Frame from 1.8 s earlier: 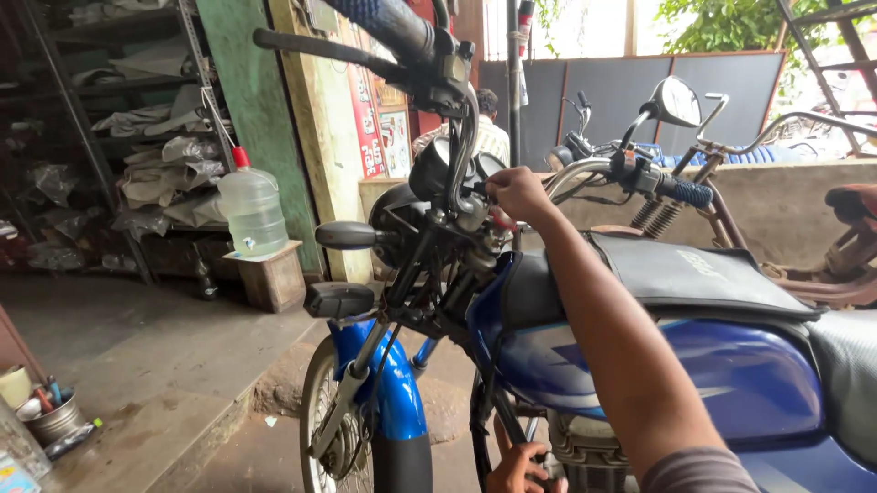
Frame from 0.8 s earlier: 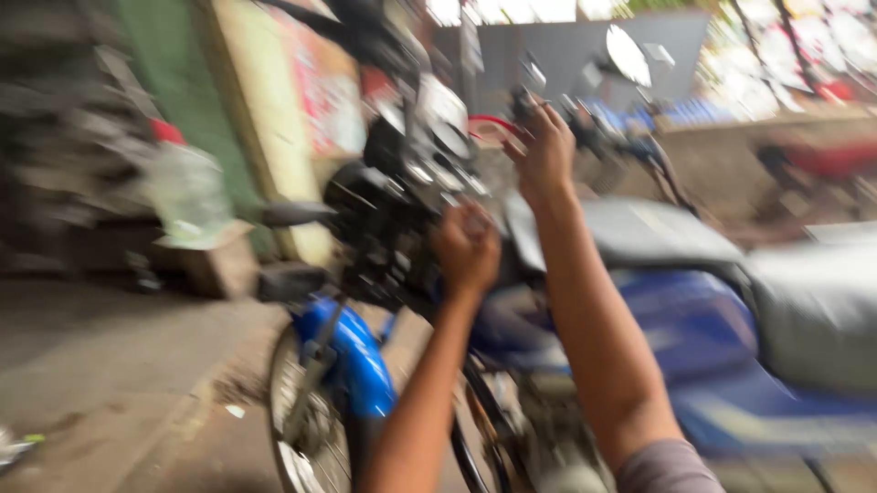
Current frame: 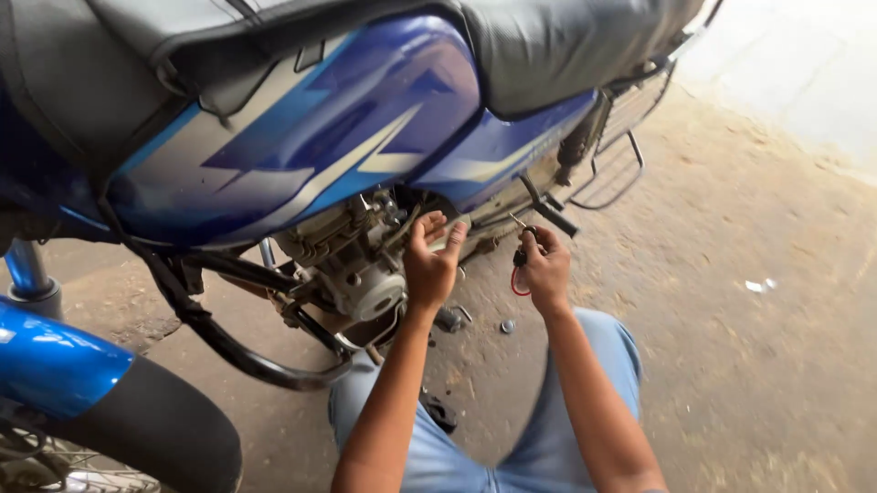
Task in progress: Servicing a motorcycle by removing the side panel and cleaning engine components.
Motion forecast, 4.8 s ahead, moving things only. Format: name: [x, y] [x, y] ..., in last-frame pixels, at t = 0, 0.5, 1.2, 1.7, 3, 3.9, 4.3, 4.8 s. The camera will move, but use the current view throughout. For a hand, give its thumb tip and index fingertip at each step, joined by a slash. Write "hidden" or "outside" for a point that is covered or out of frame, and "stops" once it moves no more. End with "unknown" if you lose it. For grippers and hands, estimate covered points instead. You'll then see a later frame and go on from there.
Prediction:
key with red ring tag: [522, 260] [536, 210] [553, 191] [550, 185] [532, 224] stops
left hand: [460, 226]/[441, 217] [463, 198]/[439, 191] [457, 197]/[425, 192] [457, 198]/[420, 190] [409, 170]/[391, 174] [403, 171]/[389, 173] [397, 181]/[399, 188] [427, 185]/[410, 177]
right hand: [527, 235]/[524, 232] [518, 215]/[520, 210] [515, 203]/[518, 198] [518, 195]/[523, 209] [582, 95]/[562, 96] stops

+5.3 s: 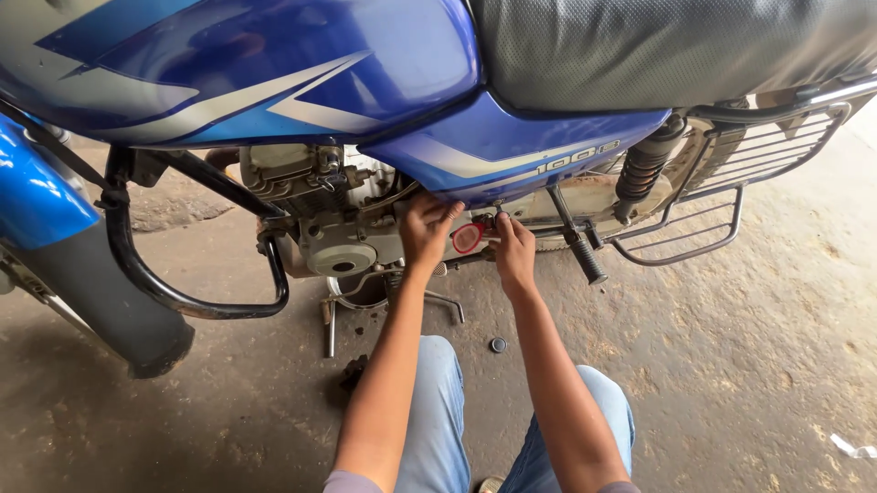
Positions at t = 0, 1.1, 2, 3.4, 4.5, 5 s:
key with red ring tag: [477, 231] [439, 246] hidden hidden hidden hidden
left hand: [460, 203]/[442, 190] [444, 226]/[429, 205] unknown
right hand: [503, 214]/[488, 224] [456, 252]/[462, 228] unknown

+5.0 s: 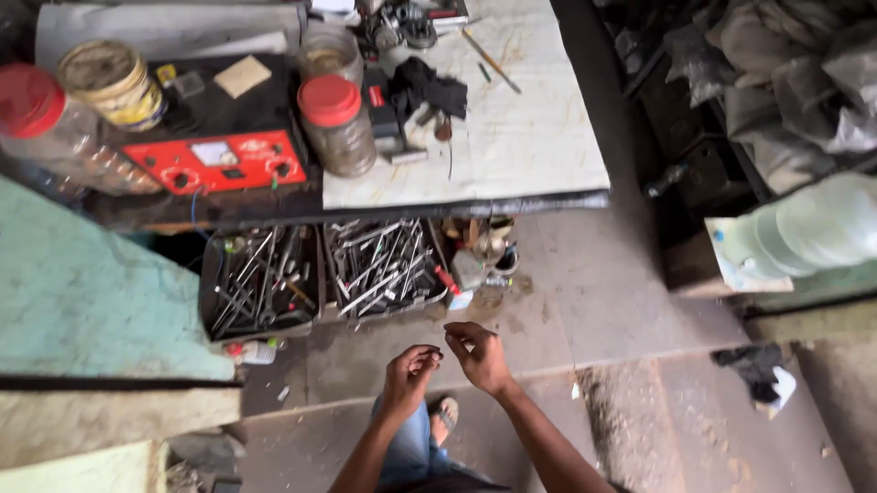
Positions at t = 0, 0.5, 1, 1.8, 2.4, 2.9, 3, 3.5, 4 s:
T-handle wrench with yellow band: [488, 59] [488, 59] [488, 59] [488, 59] [494, 66] [550, 75] [565, 95] [628, 210] [858, 330]
screwdriver bit with green band: [484, 71] [484, 71] [484, 71] [487, 106] [508, 88] [572, 133] [593, 163] [757, 288] outside
left hand: [435, 357]/[439, 354] [481, 219]/[482, 221] [512, 88]/[510, 95] [496, 115]/[487, 116] [514, 89]/[507, 93] [573, 131]/[561, 135] [595, 157]/[577, 162] [747, 271]/[735, 283] outside
right hand: [450, 337]/[449, 327] [503, 205]/[501, 197] [545, 113]/[542, 113] [530, 61]/[530, 66] [485, 62]/[490, 62] [546, 64]/[546, 65] [560, 83]/[561, 85] [614, 193]/[615, 199] [761, 329]/[775, 332]

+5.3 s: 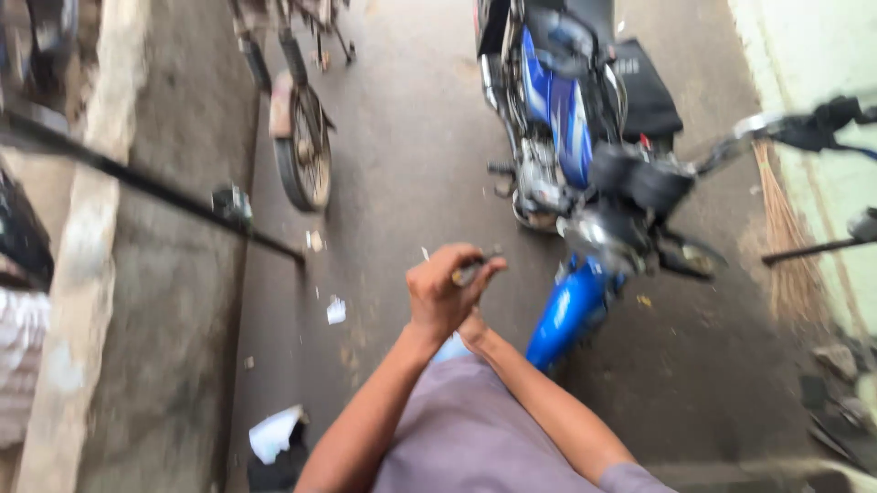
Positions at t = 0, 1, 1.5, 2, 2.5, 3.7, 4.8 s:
T-handle wrench with yellow band: [459, 278] [398, 51] [421, 26] [435, 44] [445, 132] outside outside
screwdriver bit with green band: [486, 257] [425, 17] outside outside [442, 120] outside outside
left hand: [501, 256]/[477, 251] [423, 23]/[422, 11] outside [429, 1]/outside [448, 95]/[456, 96] outside outside
right hand: [442, 294]/[443, 273] [413, 86]/[408, 83] [436, 65]/[428, 64] [447, 81]/[438, 76] [441, 160]/[442, 152] outside outside

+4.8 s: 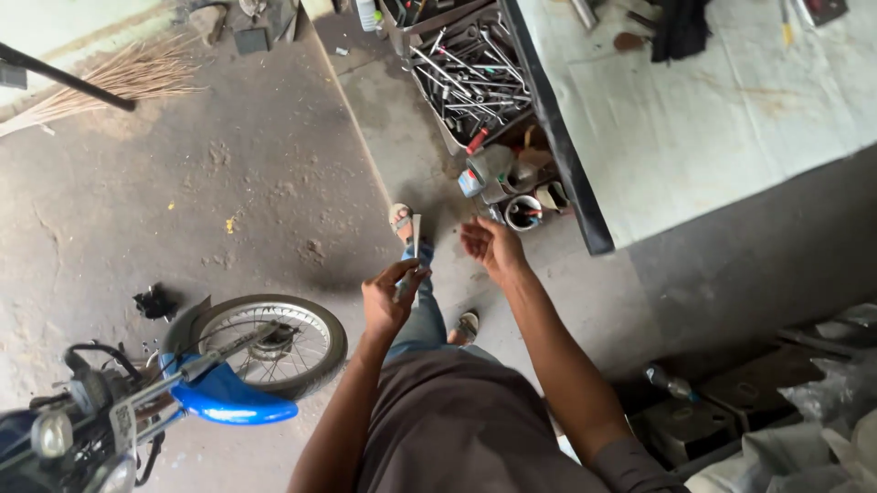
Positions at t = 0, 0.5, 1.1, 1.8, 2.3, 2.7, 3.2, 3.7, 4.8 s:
T-handle wrench with yellow band: [414, 260] [381, 105] [408, 84] [413, 101] [418, 100] [421, 105] [424, 107] [424, 112] [333, 241]
screwdriver bit with green band: [403, 288] [364, 112] [406, 99] [403, 114] [414, 115] [414, 119] [414, 120] [415, 125] [322, 270]
silver T-handle socket wrench: hidden hidden hidden hidden hidden hidden hidden [477, 112] [338, 141]
left hand: [423, 272]/[415, 262] [388, 105]/[386, 101] [409, 96]/[416, 80] [417, 101]/[421, 97] [419, 104]/[426, 98] [423, 109]/[430, 104] [426, 108]/[431, 104] [426, 115]/[432, 109] [338, 237]/[338, 231]
right hand: [482, 220]/[473, 223] [465, 97]/[459, 101] [460, 93]/[456, 97] [457, 91]/[458, 92] [439, 79]/[448, 74] [443, 105]/[450, 99] [460, 118]/[472, 124] [471, 110]/[468, 117] [338, 156]/[332, 160]

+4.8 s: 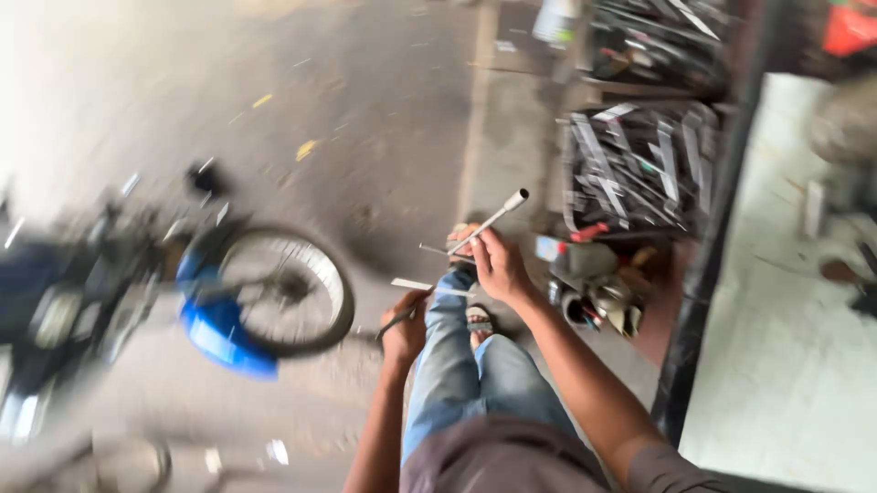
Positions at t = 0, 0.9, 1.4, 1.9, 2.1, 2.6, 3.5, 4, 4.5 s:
T-handle wrench with yellow band: [415, 301] outside outside outside outside [103, 325] [102, 319] [97, 321] [107, 318]
screwdriver bit with green band: [388, 326] outside outside outside outside [106, 306] [97, 298] [95, 302] [105, 297]
silver T-handle socket wrench: [486, 223] outside outside outside outside [42, 322] [69, 319] [63, 317] [141, 309]
left hand: [423, 301]/[425, 293] outside outside outside outside [106, 329]/[106, 320] [105, 317]/[106, 312] [99, 319]/[102, 313] [109, 314]/[111, 309]
right hand: [477, 239]/[468, 237] outside outside outside outside [41, 324]/[45, 323] [69, 323]/[73, 324] [62, 321]/[66, 321] [138, 309]/[144, 314]

